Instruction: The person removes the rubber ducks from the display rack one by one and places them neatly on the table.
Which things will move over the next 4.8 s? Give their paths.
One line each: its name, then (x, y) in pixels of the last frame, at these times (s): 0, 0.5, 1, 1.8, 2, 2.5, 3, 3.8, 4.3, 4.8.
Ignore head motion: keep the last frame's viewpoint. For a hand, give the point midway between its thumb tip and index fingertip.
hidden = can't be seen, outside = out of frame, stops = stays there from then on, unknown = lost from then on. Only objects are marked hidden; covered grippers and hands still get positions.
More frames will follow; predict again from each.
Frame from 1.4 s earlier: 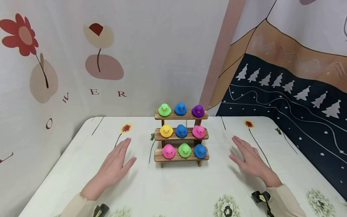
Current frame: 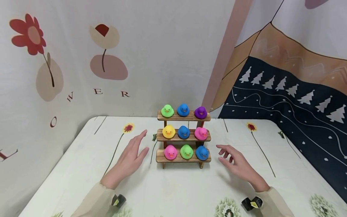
left hand: (142, 140) (144, 133) (148, 129) (153, 124) stops
right hand: (213, 153) (211, 154) (208, 153) (204, 154) (204, 154) (202, 154) (199, 154) (198, 155) (201, 155) (204, 154)

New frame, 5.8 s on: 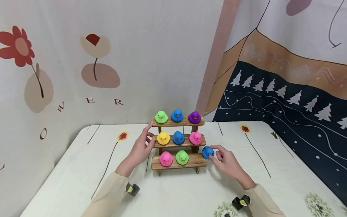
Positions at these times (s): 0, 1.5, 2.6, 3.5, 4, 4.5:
blue rubber duck: (208, 153) (217, 145) (217, 140) stops
right hand: (204, 153) (215, 145) (216, 139) stops

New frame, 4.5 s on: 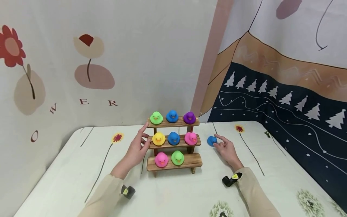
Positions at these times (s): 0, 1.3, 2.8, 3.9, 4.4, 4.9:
right hand: (210, 140) (205, 140) (186, 155) (178, 158) (176, 158) (175, 157)

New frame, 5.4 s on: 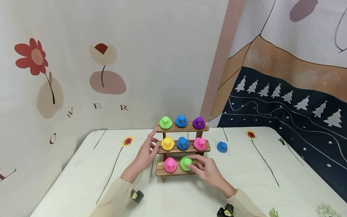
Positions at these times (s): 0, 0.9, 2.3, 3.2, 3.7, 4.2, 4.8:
green rubber duck: (186, 164) (188, 163) (199, 164) (203, 164) (205, 164) (209, 161) (215, 155)
right hand: (183, 162) (185, 162) (196, 163) (198, 163) (202, 162) (207, 160) (212, 154)

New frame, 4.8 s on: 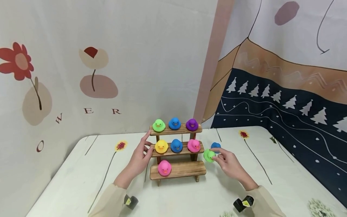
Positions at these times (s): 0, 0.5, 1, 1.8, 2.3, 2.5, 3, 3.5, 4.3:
green rubber duck: (209, 156) (214, 150) (219, 148) (225, 146) stops
right hand: (206, 155) (212, 150) (217, 147) (224, 146) (226, 148) (226, 148) (226, 145) stops

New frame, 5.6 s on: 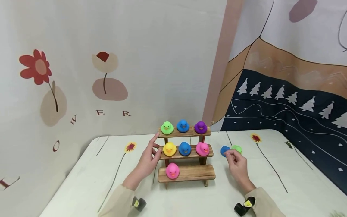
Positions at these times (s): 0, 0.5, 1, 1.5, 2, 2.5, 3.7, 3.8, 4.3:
right hand: (221, 155) (211, 160) (205, 163) (200, 166) (197, 167) (193, 168) (181, 171) (180, 171) (174, 172)

